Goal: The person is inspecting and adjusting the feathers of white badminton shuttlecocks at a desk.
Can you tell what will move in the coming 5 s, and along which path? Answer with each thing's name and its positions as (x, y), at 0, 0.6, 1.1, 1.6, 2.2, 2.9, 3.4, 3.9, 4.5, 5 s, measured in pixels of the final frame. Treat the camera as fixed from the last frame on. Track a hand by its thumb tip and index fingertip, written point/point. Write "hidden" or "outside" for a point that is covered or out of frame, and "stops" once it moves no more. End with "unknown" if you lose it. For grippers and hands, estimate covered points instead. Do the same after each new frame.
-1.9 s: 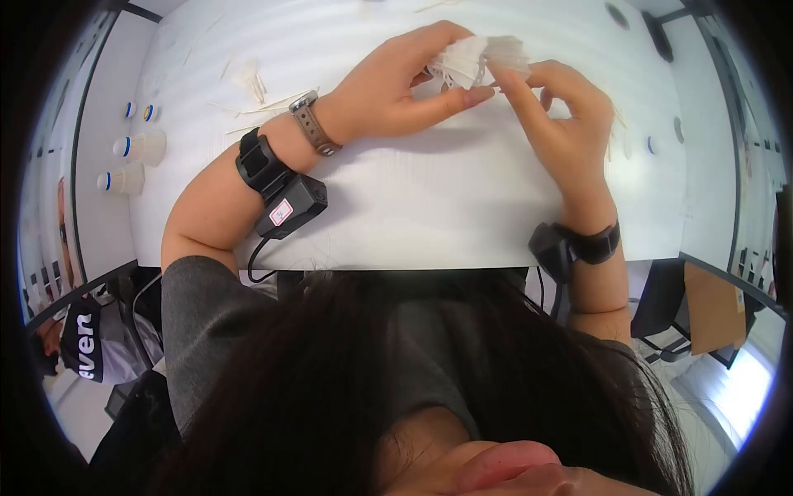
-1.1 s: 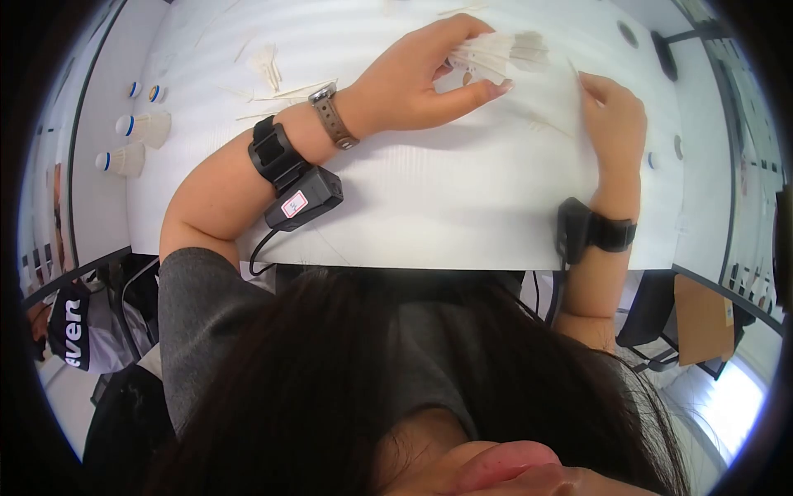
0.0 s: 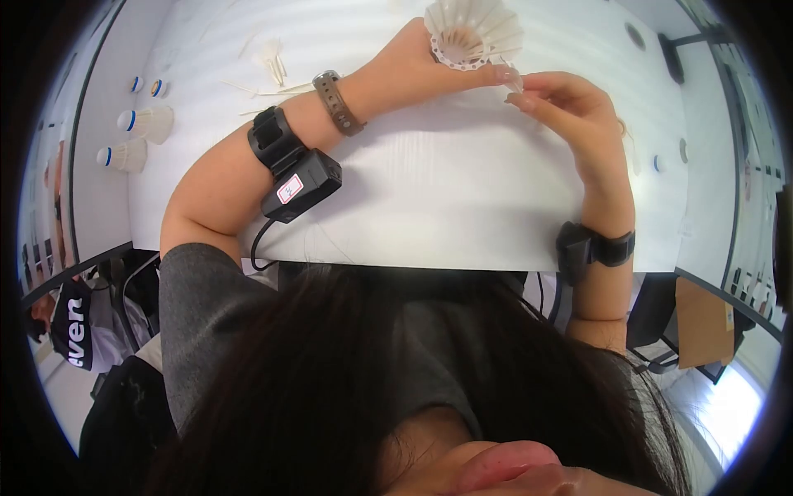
white feather shuttlecock with blue band: (471, 32) (490, 27) (499, 33) (495, 47) (499, 48) (496, 56) (501, 45) (501, 49) (500, 57) (503, 68)
single white feather: (513, 78) (533, 94) (558, 63) (552, 69) (549, 77) (553, 76) (562, 77) (560, 77) (559, 78) (546, 82)
left hand: (506, 80)/(497, 58) (500, 86)/(504, 35) (504, 78)/(505, 34) (489, 86)/(499, 33) (494, 81)/(502, 33) (491, 90)/(509, 42) (493, 85)/(504, 38) (492, 93)/(504, 46) (492, 93)/(506, 46) (492, 98)/(510, 51)
right hand: (525, 98)/(520, 86) (530, 90)/(527, 87) (568, 73)/(559, 59) (556, 81)/(550, 68) (550, 86)/(550, 77) (548, 84)/(552, 79) (555, 81)/(558, 73) (555, 81)/(558, 77) (553, 81)/(553, 87) (538, 87)/(542, 86)

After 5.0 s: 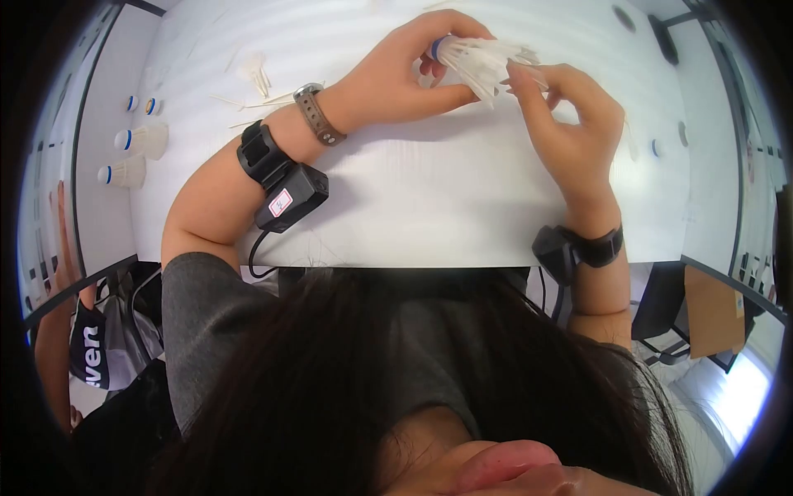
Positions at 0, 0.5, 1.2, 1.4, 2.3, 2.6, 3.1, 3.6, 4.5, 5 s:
left hand: (471, 92)/(485, 42) (474, 95)/(488, 44) (462, 95)/(480, 35) (462, 97)/(482, 40) (474, 95)/(485, 38) (490, 100)/(476, 64) (480, 98)/(483, 56) (485, 90)/(477, 50) outside outside
right hand: (514, 75)/(519, 74) (512, 74)/(517, 77) (506, 75)/(507, 82) (506, 78)/(508, 84) (528, 66)/(530, 73) (556, 55)/(543, 67) (533, 66)/(533, 76) (543, 57)/(541, 73) (449, 133)/(457, 75) (477, 101)/(486, 69)

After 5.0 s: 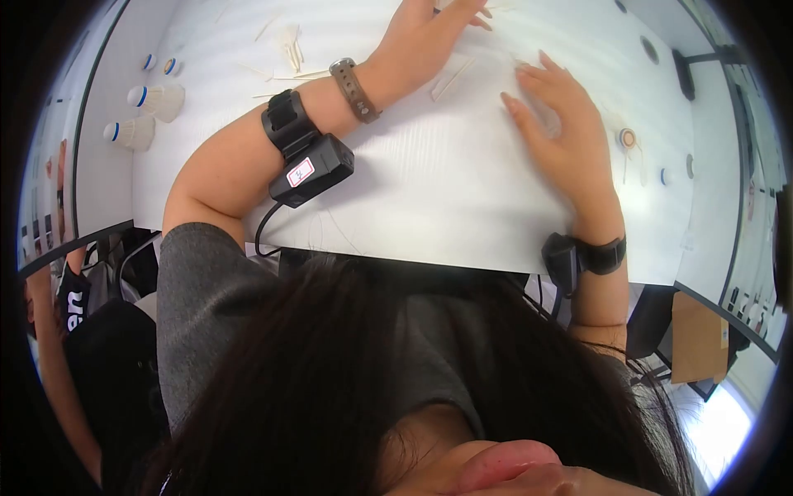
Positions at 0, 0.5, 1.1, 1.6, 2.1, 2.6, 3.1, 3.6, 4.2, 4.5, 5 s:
single white feather: (451, 77) (447, 84) (481, 97) (490, 102) (499, 107) (508, 112) (508, 112) (508, 112) (508, 112) (508, 112) (515, 115)
right hand: (512, 109)/(524, 80) (464, 140)/(462, 82) (507, 110)/(479, 72) (506, 118)/(464, 65) (513, 104)/(502, 41) (518, 108)/(510, 39) (511, 88)/(552, 15) (515, 89)/(558, 18) (532, 86)/(556, 45) (506, 96)/(543, 102) (510, 89)/(520, 95)

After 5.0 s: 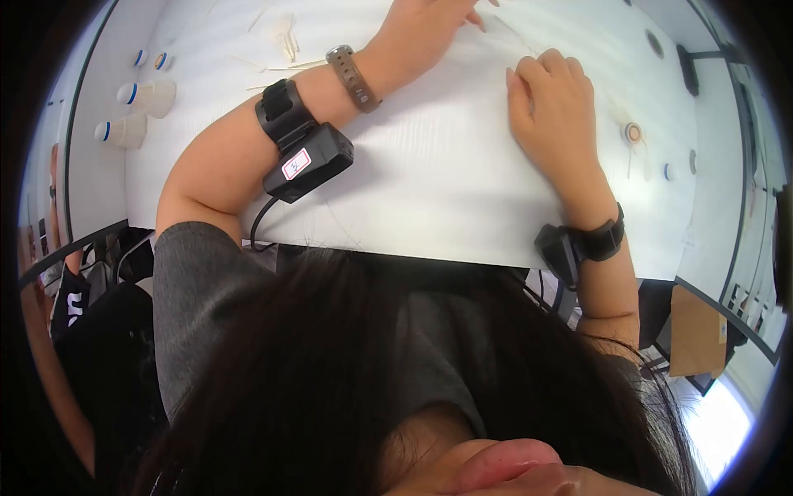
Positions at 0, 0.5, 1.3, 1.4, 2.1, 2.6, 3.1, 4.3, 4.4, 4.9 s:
single white feather: (521, 107) (528, 111) (555, 89) (561, 83) (577, 74) (566, 72) (560, 64) (579, 68) (584, 69) (567, 64)
left hand: outside outside (521, 80)/(522, 41) (514, 90)/(525, 54) (530, 105)/(535, 82) (529, 104)/(533, 79) (532, 100)/(536, 79) (532, 87)/(532, 78) (532, 90)/(532, 79) (532, 90)/(537, 71)
right hand: (515, 80)/(525, 86) (534, 76)/(544, 88) (572, 63)/(576, 40) (572, 60)/(576, 35) (587, 66)/(597, 40) (566, 77)/(546, 71) (562, 62)/(555, 80) (606, 59)/(586, 72) (615, 60)/(589, 70) (558, 62)/(548, 89)

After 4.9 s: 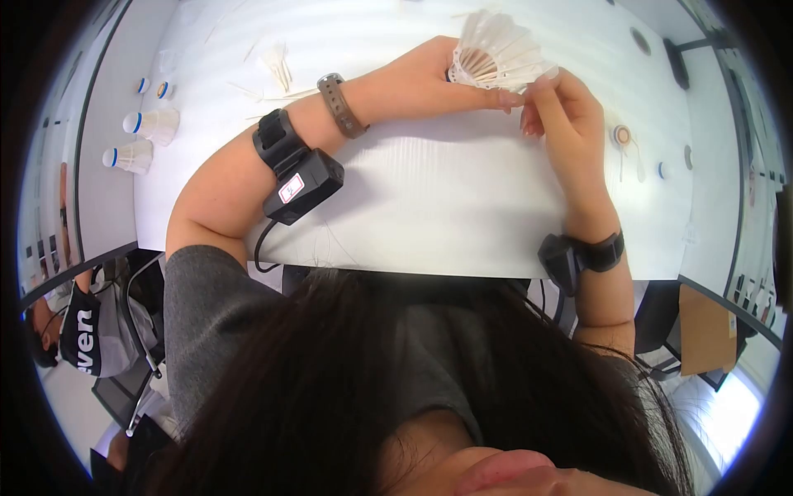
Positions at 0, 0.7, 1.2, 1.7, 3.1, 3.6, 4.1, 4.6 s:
white feather shuttlecock with blue band: (492, 55) (494, 60) (505, 41) (499, 37) (508, 67) (509, 81) (505, 84) (502, 83)
single white feather: (540, 76) (555, 76) (562, 76) (566, 70) (544, 84) (546, 93) (537, 90) (534, 90)
left hand: (510, 105)/(517, 85) (512, 117)/(515, 94) (508, 81)/(515, 48) (498, 78)/(504, 31) (503, 103)/(514, 57) (509, 116)/(515, 67) (505, 119)/(512, 69) (493, 114)/(504, 68)
right hand: (534, 74)/(527, 102) (579, 67)/(554, 81) (570, 65)/(551, 68) (569, 72)/(558, 56) (532, 88)/(528, 81) (530, 93)/(538, 96) (525, 96)/(532, 103) (520, 94)/(521, 104)

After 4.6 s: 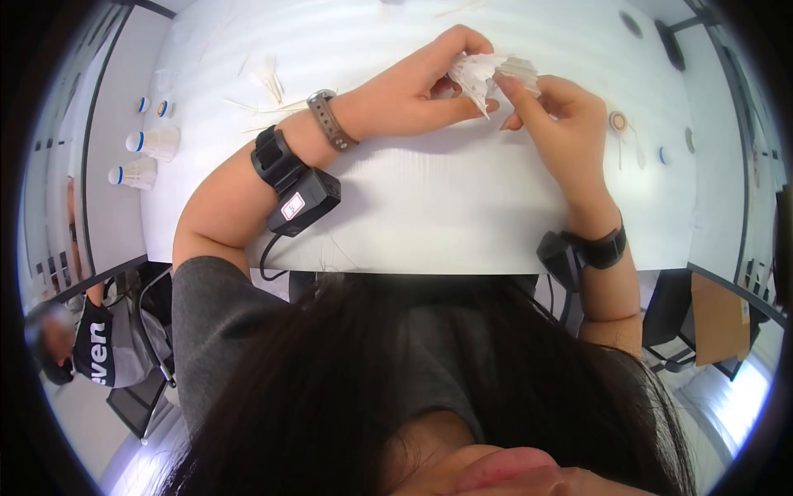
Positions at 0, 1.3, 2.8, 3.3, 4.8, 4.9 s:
white feather shuttlecock with blue band: (487, 78) (485, 66) (484, 54) (484, 58) (485, 76) (486, 76)
single white feather: (519, 82) (519, 75) (516, 69) (518, 66) (512, 87) (512, 87)
left hand: (480, 110)/(488, 63) (480, 102)/(491, 52) (478, 95)/(495, 35) (482, 98)/(495, 47) (491, 130)/(509, 80) (492, 129)/(510, 75)
right hand: (505, 88)/(507, 97) (514, 81)/(511, 87) (520, 77)/(518, 73) (527, 72)/(518, 74) (529, 82)/(520, 71) (531, 83)/(521, 67)

